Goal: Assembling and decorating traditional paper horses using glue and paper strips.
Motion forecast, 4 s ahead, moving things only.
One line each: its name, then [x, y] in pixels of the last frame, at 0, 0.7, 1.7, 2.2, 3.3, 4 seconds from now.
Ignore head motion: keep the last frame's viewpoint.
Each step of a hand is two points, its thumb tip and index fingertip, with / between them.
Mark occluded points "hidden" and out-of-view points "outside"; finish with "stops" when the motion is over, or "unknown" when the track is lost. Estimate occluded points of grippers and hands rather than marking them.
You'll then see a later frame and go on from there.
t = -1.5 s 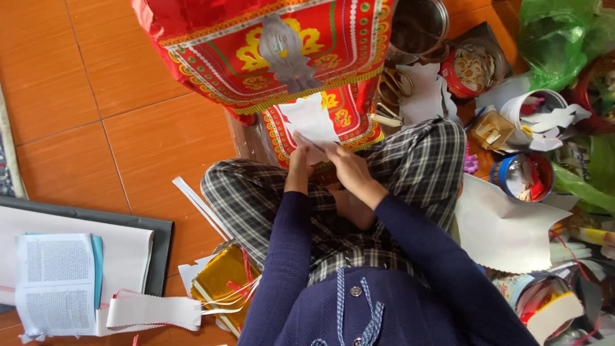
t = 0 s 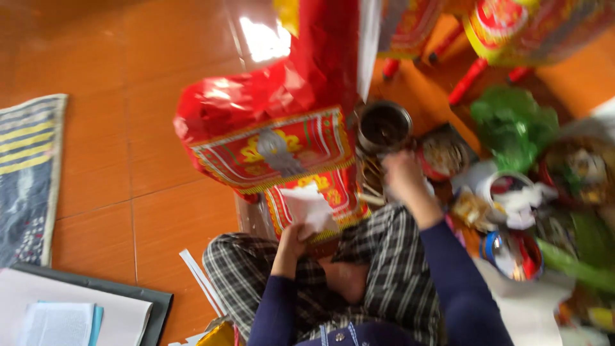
colorful paper saddle cutout with white back: [309, 210] [285, 228] [243, 96] stops
left hand: [305, 224]/[307, 225] [258, 230]/[256, 224] [219, 97]/[221, 89] [217, 103]/[214, 87] [211, 98]/[200, 76] [245, 146]/[215, 91]
right hand: [383, 169]/[387, 165] [290, 220]/[284, 216] [266, 90]/[266, 83] [266, 88]/[267, 85] [219, 65]/[237, 72] [265, 137]/[255, 84]

